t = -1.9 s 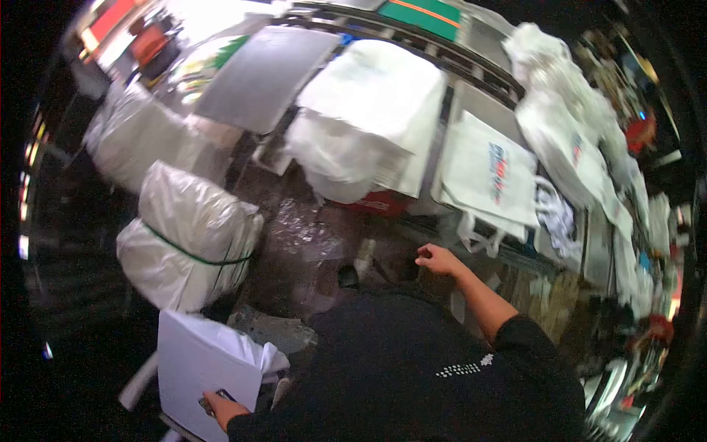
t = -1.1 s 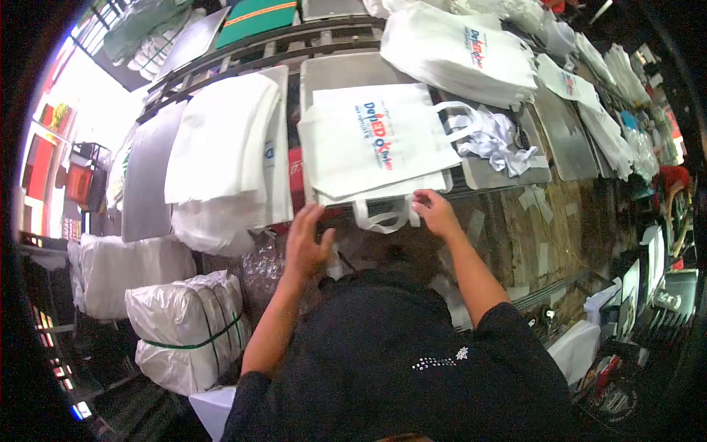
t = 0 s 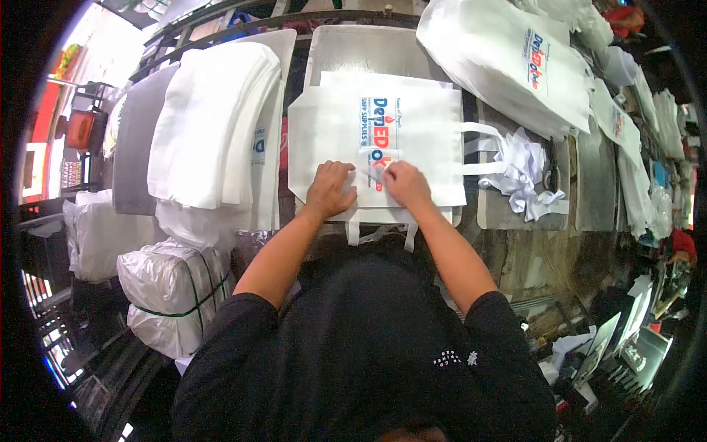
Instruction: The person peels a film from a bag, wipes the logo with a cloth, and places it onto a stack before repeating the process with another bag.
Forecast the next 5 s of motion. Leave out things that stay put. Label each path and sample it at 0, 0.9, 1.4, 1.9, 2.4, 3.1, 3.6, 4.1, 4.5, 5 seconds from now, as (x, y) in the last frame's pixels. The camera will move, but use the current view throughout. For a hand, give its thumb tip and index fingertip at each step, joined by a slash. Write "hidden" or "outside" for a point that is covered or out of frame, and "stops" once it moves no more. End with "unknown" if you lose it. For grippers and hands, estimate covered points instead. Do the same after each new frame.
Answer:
white printed tote bag: (381, 141) (381, 141) (381, 141) (381, 141) (381, 141) (381, 141) (388, 135) (393, 150) (523, 232) (533, 401)
clear transfer film: (378, 149) (381, 158) (387, 157) (394, 151) (396, 148) (392, 179) hidden hidden hidden hidden
left hand: (354, 186)/(354, 170) (365, 189)/(347, 143) (365, 189)/(348, 144) (364, 190)/(347, 145) (365, 190)/(347, 145) (359, 192)/(343, 147) (349, 190)/(348, 156) (364, 198)/(362, 160) (345, 163)/(342, 146) (459, 223)/(465, 204)
right hand: (385, 171)/(389, 173) (395, 148)/(399, 148) (398, 144)/(404, 144) (408, 135)/(413, 136) (410, 133)/(414, 135) (382, 158)/(385, 153) (439, 196)/(460, 182) (464, 200)/(474, 189) (548, 300)/(552, 289) (491, 399)/(497, 407)

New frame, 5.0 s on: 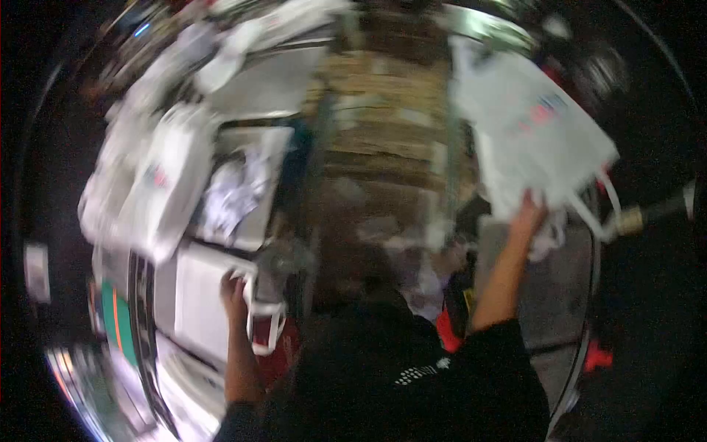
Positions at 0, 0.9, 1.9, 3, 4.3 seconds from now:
white printed tote bag: (190, 392) (201, 409) (152, 310) (207, 301) (218, 303)
crumpled white cloth: (234, 190) (234, 190) (234, 190) (234, 190) (184, 257)
clear transfer film: hidden hidden (145, 297) (207, 301) (218, 299)
left hand: (240, 277)/(233, 267) (220, 413)/(216, 419) (178, 387)/(174, 375) (201, 330)/(198, 331) (224, 338)/(207, 337)
right hand: (522, 196)/(537, 184) (267, 184)/(267, 190) (179, 306)/(181, 301) (219, 284)/(211, 271) (187, 259)/(191, 255)

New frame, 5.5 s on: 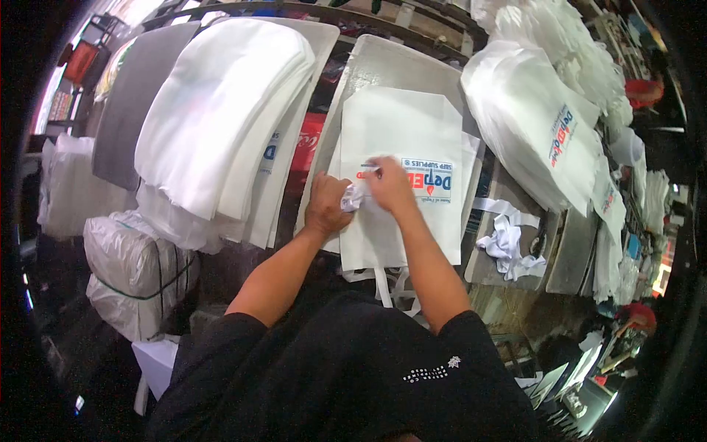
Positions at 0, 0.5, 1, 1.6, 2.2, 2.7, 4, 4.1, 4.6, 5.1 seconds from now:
clear transfer film: (407, 179) (407, 179) (370, 174) (387, 176) (379, 180) (375, 183) (387, 174) (387, 175) (393, 174) (407, 175)
right hand: (365, 176)/(363, 166) (370, 164)/(365, 158) (382, 179)/(379, 173) (392, 188)/(389, 185) (362, 197)/(373, 179) (361, 191)/(373, 183) (386, 174)/(399, 181) (387, 174)/(399, 181) (399, 179)/(406, 178) (406, 183)/(414, 173)

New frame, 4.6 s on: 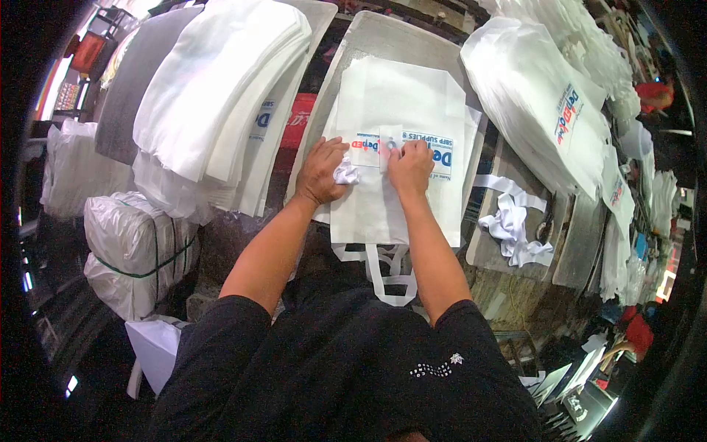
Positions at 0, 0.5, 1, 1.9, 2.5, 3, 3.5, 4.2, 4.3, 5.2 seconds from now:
clear transfer film: (391, 147) (406, 149) (411, 151) (417, 150) (421, 150) (426, 151) (429, 151) (435, 153) stops
right hand: (395, 148)/(403, 148) (403, 152)/(411, 143) (392, 158)/(405, 142) (409, 154)/(415, 135) (412, 156)/(411, 140) (412, 162)/(421, 147) (414, 167)/(425, 150) (422, 163)/(430, 148) (423, 163)/(429, 145) (426, 160)/(428, 140)

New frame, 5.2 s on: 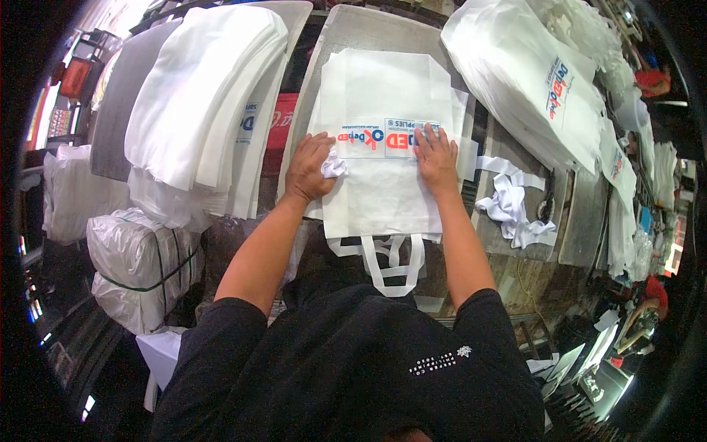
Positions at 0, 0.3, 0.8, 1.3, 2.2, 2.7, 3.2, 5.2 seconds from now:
white printed tote bag: (388, 141) (388, 141) (388, 141) (388, 141) (391, 141) (388, 139) (388, 139) (491, 424)
crumpled white cloth: (334, 166) (334, 166) (334, 165) (333, 164) (445, 214) (422, 218) (422, 210) hidden
left hand: (334, 164)/(334, 141) (335, 164)/(334, 142) (336, 165)/(335, 137) (335, 164)/(334, 144) (408, 186)/(404, 172) (397, 177)/(402, 158) (397, 177)/(401, 159) (215, 144)/(207, 124)
right hand: (415, 146)/(416, 126) (414, 146)/(415, 127) (414, 144)/(416, 126) (429, 179)/(432, 170) (459, 184)/(463, 184) (418, 162)/(419, 159) (417, 159)/(415, 155) outside

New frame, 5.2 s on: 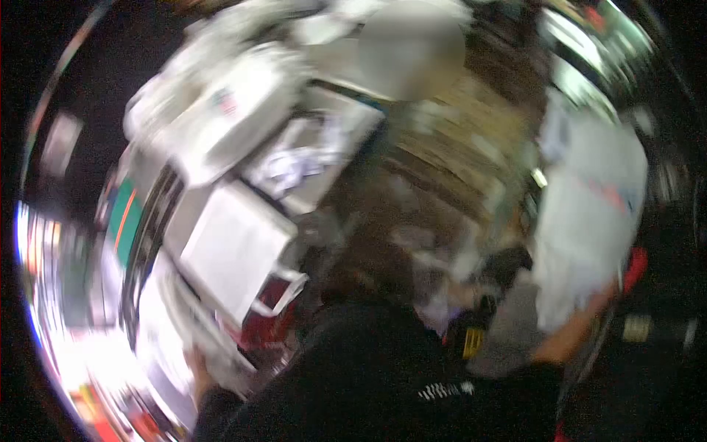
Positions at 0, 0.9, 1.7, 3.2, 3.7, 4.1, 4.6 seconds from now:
white printed tote bag: (171, 331) (165, 336) (200, 246) (229, 243) stops
crumpled white cloth: hidden (463, 148) (239, 242) (257, 259) (243, 261) (241, 257) (244, 250)
left hand: (200, 339)/(193, 337) (171, 338)/(172, 343) (256, 301)/(263, 303) (234, 283)/(222, 279) (226, 285)/(213, 279) stops
right hand: (625, 247)/(633, 243) (468, 118)/(477, 114) (225, 221)/(229, 201) (237, 272)/(237, 268) (225, 268)/(217, 268) (224, 268)/(223, 268) (229, 266)/(227, 265)

